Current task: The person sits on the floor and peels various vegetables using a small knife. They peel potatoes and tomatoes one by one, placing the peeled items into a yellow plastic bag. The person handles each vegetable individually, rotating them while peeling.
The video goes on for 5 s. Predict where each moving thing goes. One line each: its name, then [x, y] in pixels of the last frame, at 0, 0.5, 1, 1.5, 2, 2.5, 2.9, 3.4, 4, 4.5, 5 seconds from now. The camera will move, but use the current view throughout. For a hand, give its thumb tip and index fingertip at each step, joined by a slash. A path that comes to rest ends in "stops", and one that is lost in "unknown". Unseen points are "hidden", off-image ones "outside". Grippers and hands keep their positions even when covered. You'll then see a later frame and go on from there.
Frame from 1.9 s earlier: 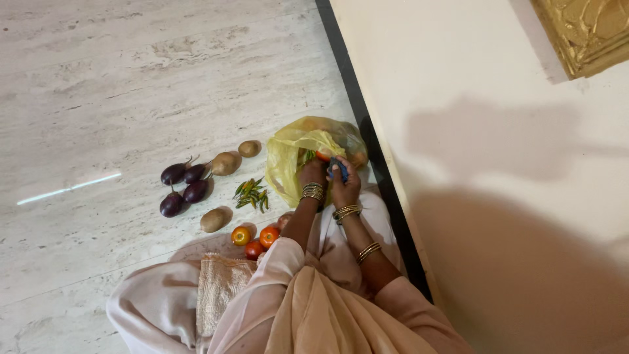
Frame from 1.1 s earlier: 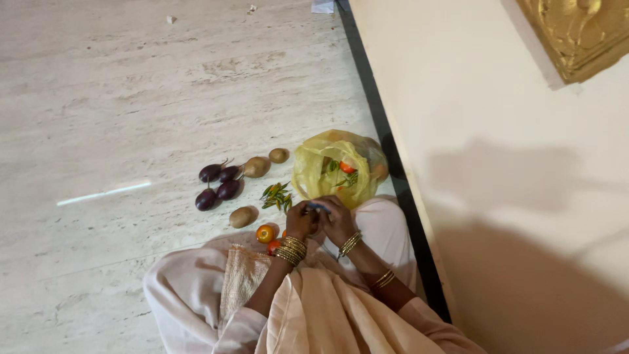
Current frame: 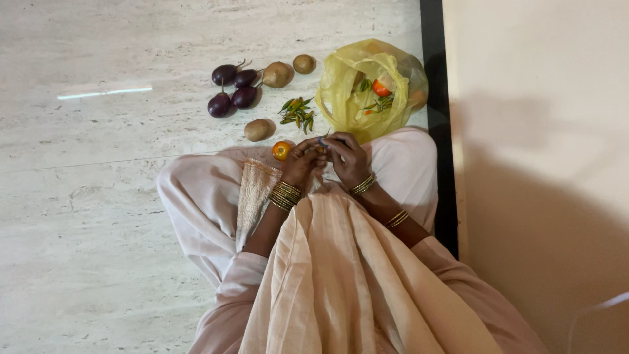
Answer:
small blue knife: [323, 143] [325, 140] [324, 140] [331, 139] [340, 132] [348, 131] [413, 106] [403, 104] [315, 148] [322, 142] [317, 145]
yellow plastic bag: [371, 89] [371, 89] [371, 89] [371, 89] [371, 89] [371, 89] [371, 79] [374, 72] [378, 66] stops
green chili: [321, 144] [320, 144] [319, 143] [297, 133] hidden hidden hidden hidden hidden hidden hidden
left hand: [318, 150]/[322, 142] [323, 149]/[326, 140] [323, 148]/[324, 137] [305, 135]/[304, 129] [403, 308]/[429, 304] outside [358, 83]/[355, 83] [370, 110]/[369, 107] [314, 151]/[317, 145] [317, 157]/[320, 148] [313, 152]/[315, 146]
right hand: [334, 148]/[325, 139] [337, 144]/[328, 134] [336, 145]/[327, 136] [339, 143]/[333, 134] [343, 133]/[337, 124] [345, 130]/[344, 122] [407, 101]/[414, 92] [398, 100]/[402, 91] [325, 154]/[314, 144] [330, 147]/[321, 137] [327, 149]/[316, 140]

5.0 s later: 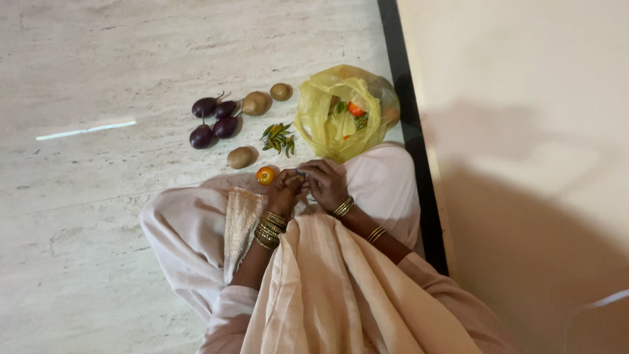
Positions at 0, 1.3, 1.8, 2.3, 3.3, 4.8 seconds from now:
small blue knife: [302, 173] [314, 165] [308, 157] [331, 144] [374, 120] [292, 173]
green chili: [300, 178] [288, 132] hidden hidden hidden hidden
small orange chili: [347, 137] [347, 137] hidden hidden hidden [290, 179]
left hand: [299, 178]/[301, 172] [296, 129]/[293, 124] unknown
right hand: [312, 176]/[301, 169] [314, 167]/[308, 158] [303, 176]/[299, 167] [326, 149]/[327, 138] [367, 117]/[370, 109] [303, 175]/[293, 168]

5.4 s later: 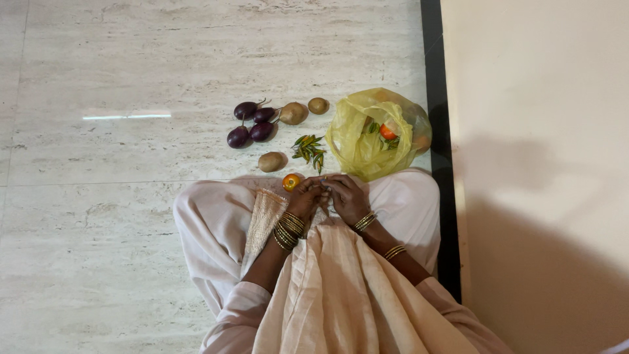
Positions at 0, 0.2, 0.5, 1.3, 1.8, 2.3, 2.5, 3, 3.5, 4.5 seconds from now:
small blue knife: [325, 184] [329, 180] [329, 181] [325, 182] [327, 180] [325, 181] [328, 179] [326, 180] [334, 171] [398, 142]
yellow plastic bag: [377, 133] [377, 133] [377, 133] [377, 133] [377, 133] [377, 133] [377, 133] [377, 133] [377, 133] [388, 125]
small orange chili: [324, 188] [329, 186] [328, 186] [325, 188] [328, 186] [326, 187] [328, 186] [325, 184] [326, 177] [316, 155]
left hand: [324, 188]/[327, 182] [325, 190]/[327, 184] [326, 191]/[328, 184] [324, 189]/[326, 182] [325, 188]/[328, 182] [324, 187]/[327, 180] [327, 188]/[329, 182] [325, 187]/[327, 178] [323, 185]/[325, 179] [353, 153]/[353, 148]
right hand: [336, 188]/[327, 180] [337, 185]/[328, 177] [336, 184]/[328, 177] [333, 187]/[325, 179] [337, 183]/[329, 175] [334, 186]/[326, 178] [337, 183]/[329, 176] [334, 184]/[326, 176] [341, 176]/[336, 168] [393, 142]/[393, 133]

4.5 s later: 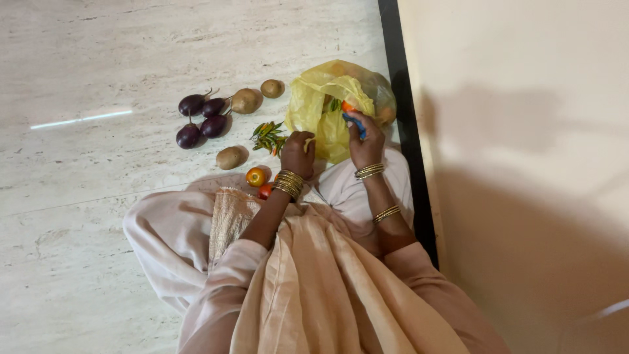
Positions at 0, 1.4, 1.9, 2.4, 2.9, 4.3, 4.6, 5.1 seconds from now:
small blue knife: [355, 123] hidden hidden hidden [286, 166] [293, 167] stops
oval brown potato: hidden [297, 161] [296, 178] [292, 174] stops
left hand: [313, 141]/[312, 136] [306, 174]/[302, 150] [288, 168]/[297, 158] [282, 164]/[293, 155] [275, 162]/[287, 156] [275, 161]/[293, 163] [279, 161]/[293, 163] [272, 160]/[295, 163]
right hand: [350, 124]/[349, 115] [312, 170]/[300, 160] [307, 173]/[293, 163] [304, 173]/[291, 161] [293, 181]/[283, 169] [302, 172]/[291, 161] [301, 176]/[289, 163] [298, 178]/[288, 165]

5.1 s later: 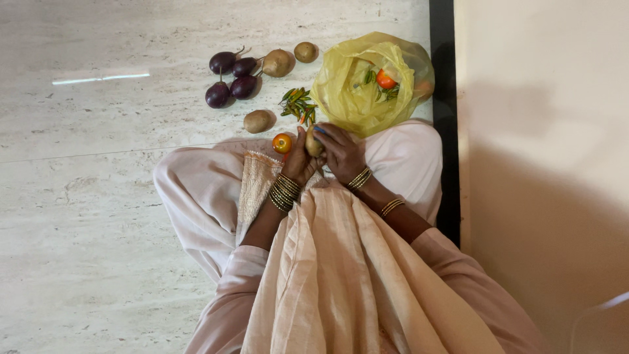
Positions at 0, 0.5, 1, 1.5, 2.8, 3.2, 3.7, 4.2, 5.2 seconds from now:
left hand: [298, 127]/[321, 132] [300, 128]/[318, 131] [296, 128]/[317, 131] [300, 130]/[319, 134] [308, 133]/[323, 134] [300, 128]/[315, 130] [304, 130]/[321, 137] [303, 130]/[316, 131] [305, 135]/[307, 128]

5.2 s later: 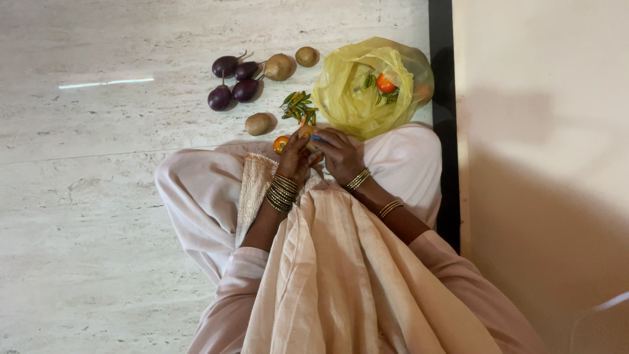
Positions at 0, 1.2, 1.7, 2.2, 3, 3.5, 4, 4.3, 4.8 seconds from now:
small blue knife: [316, 139] [327, 131] [326, 131] [324, 133] [317, 139] [324, 135] [325, 140] [326, 137] [319, 107]
oval brown potato: [309, 137] [319, 144] [318, 142] [318, 146] [312, 143] [311, 141] [301, 118] [305, 91] [305, 80]
left hand: [306, 136]/[309, 129] [313, 141]/[314, 131] [312, 140]/[314, 130] [312, 137]/[319, 133] [304, 133]/[321, 136] [304, 130]/[319, 137] [308, 119]/[298, 113] [315, 97]/[299, 79] [307, 86]/[305, 68]
right hand: [327, 148]/[315, 138] [333, 146]/[322, 134] [332, 142]/[322, 132] [332, 144]/[321, 133] [327, 152]/[316, 137] [334, 142]/[324, 131] [333, 144]/[324, 133] [332, 140]/[325, 131] [326, 113]/[317, 102]

